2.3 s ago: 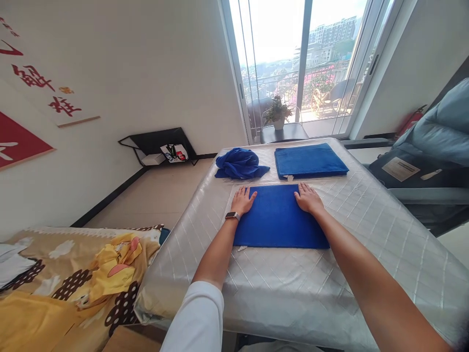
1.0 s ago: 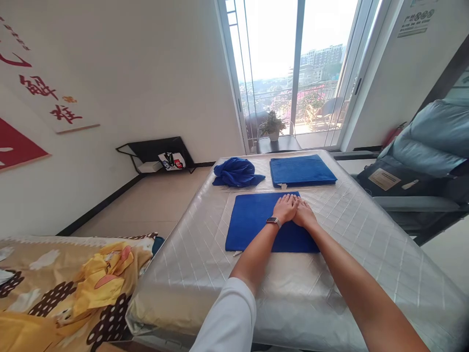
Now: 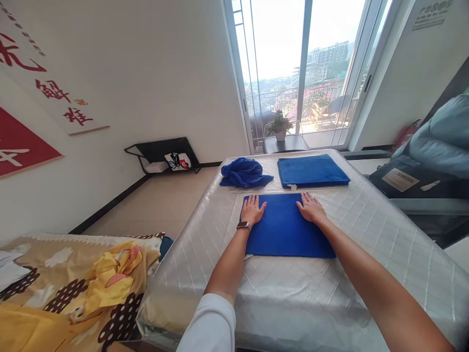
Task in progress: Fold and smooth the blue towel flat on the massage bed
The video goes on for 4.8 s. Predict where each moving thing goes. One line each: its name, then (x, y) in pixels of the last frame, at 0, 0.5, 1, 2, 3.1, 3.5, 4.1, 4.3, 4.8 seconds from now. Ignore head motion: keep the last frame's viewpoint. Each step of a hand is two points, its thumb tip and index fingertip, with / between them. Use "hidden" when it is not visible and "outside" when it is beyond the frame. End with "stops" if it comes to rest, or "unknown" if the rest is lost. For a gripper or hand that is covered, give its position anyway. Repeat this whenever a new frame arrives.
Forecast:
left hand: (265, 202)/(257, 195) (270, 198)/(260, 193) (293, 202)/(287, 195) (262, 203)/(253, 197) (258, 215)/(248, 207) (257, 215)/(248, 206) (312, 226)/(304, 214) (285, 233)/(277, 219) (266, 242)/(258, 224)
right hand: (297, 201)/(302, 193) (297, 201)/(302, 193) (298, 202)/(302, 193) (300, 214)/(305, 204) (300, 213)/(305, 203) (302, 226)/(307, 213) (306, 229)/(307, 215) (302, 227)/(307, 214) (307, 236)/(309, 220)

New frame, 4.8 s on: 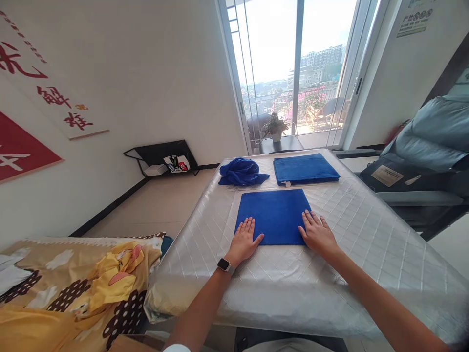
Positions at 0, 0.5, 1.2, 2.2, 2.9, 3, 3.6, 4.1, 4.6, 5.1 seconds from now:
left hand: (263, 235)/(255, 220) (271, 239)/(263, 224) (269, 247)/(265, 230) (251, 242)/(242, 228) (295, 234)/(291, 220) (307, 228)/(304, 216) (263, 219)/(257, 210) (255, 219)/(247, 210) (251, 219)/(242, 211) (294, 224)/(288, 209)
right hand: (300, 228)/(302, 214) (302, 243)/(305, 228) (302, 243)/(306, 228) (303, 224)/(306, 209) (298, 222)/(301, 211) (301, 223)/(301, 211) (298, 221)/(302, 211) (298, 220)/(301, 210) (295, 208)/(299, 199) (298, 208)/(298, 199)

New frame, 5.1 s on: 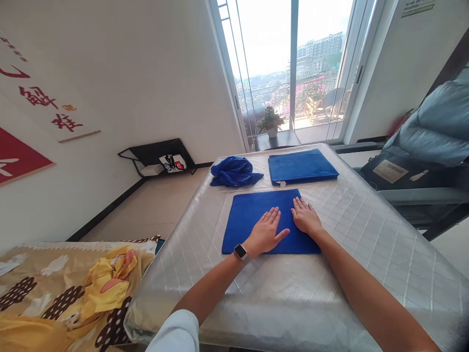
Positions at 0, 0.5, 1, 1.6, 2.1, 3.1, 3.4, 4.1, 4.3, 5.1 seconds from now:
left hand: (287, 229)/(281, 212) (271, 211)/(262, 202) (249, 209)/(239, 203) (249, 210)/(240, 203) (269, 213)/(265, 202) (251, 200)/(245, 194) (251, 201)/(244, 195) (298, 199)/(292, 191) (284, 199)/(279, 193) (250, 200)/(242, 195)
right hand: (293, 210)/(293, 200) (293, 209)/(294, 200) (293, 209)/(295, 199) (288, 198)/(291, 190) (288, 197)/(291, 190) (288, 198)/(291, 190) (288, 197)/(290, 190) (290, 200)/(290, 191) (289, 198)/(291, 190) (288, 207)/(292, 197)

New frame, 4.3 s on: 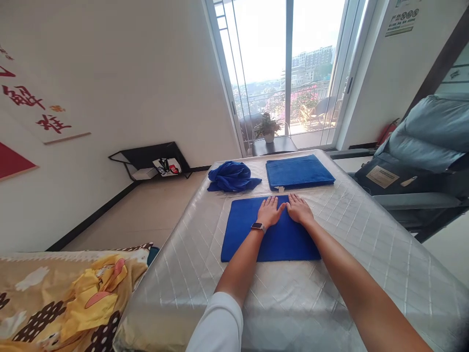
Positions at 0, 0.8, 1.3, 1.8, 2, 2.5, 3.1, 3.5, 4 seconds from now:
left hand: (284, 205)/(277, 198) (249, 206)/(240, 200) (251, 203)/(244, 198) (284, 215)/(279, 206) (257, 216)/(250, 208) (249, 220)/(240, 211) (247, 220)/(238, 212) (282, 227)/(274, 214) (260, 229)/(252, 217)
right hand: (288, 204)/(289, 195) (288, 213)/(291, 202) (287, 216)/(291, 205) (289, 216)/(291, 206) (288, 216)/(291, 205) (290, 218)/(293, 206) (288, 224)/(293, 213) stops

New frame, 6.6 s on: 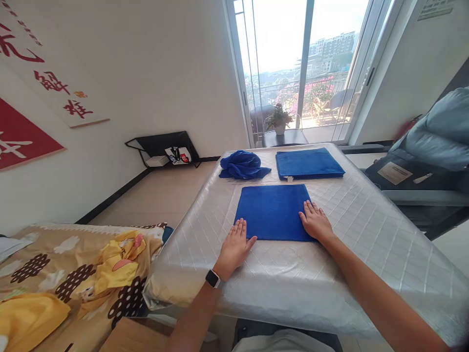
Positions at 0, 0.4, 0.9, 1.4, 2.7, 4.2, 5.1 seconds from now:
left hand: (257, 237)/(247, 220) (311, 214)/(306, 202) (260, 208)/(251, 200) (257, 209)/(247, 201) (287, 200)/(281, 192) (279, 197)/(274, 189) (256, 190)/(248, 185)
right hand: (300, 212)/(304, 202) (302, 215)/(302, 203) (300, 213)/(303, 203) (299, 203)/(301, 194) (297, 199)/(301, 191) (294, 191)/(298, 184) (294, 191)/(298, 184)

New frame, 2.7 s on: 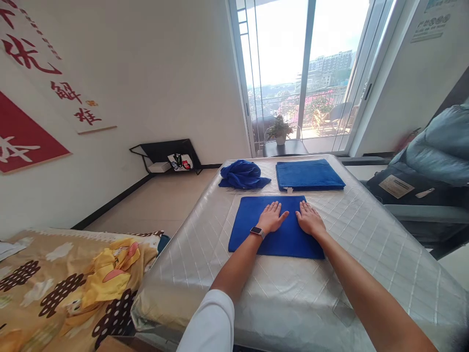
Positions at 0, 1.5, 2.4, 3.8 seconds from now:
left hand: (286, 213)/(281, 204) (278, 210)/(274, 201) (255, 201)/(247, 196) (244, 257)/(246, 248)
right hand: (297, 212)/(301, 203) (294, 203)/(298, 196) (294, 203)/(298, 196) (316, 257)/(313, 258)

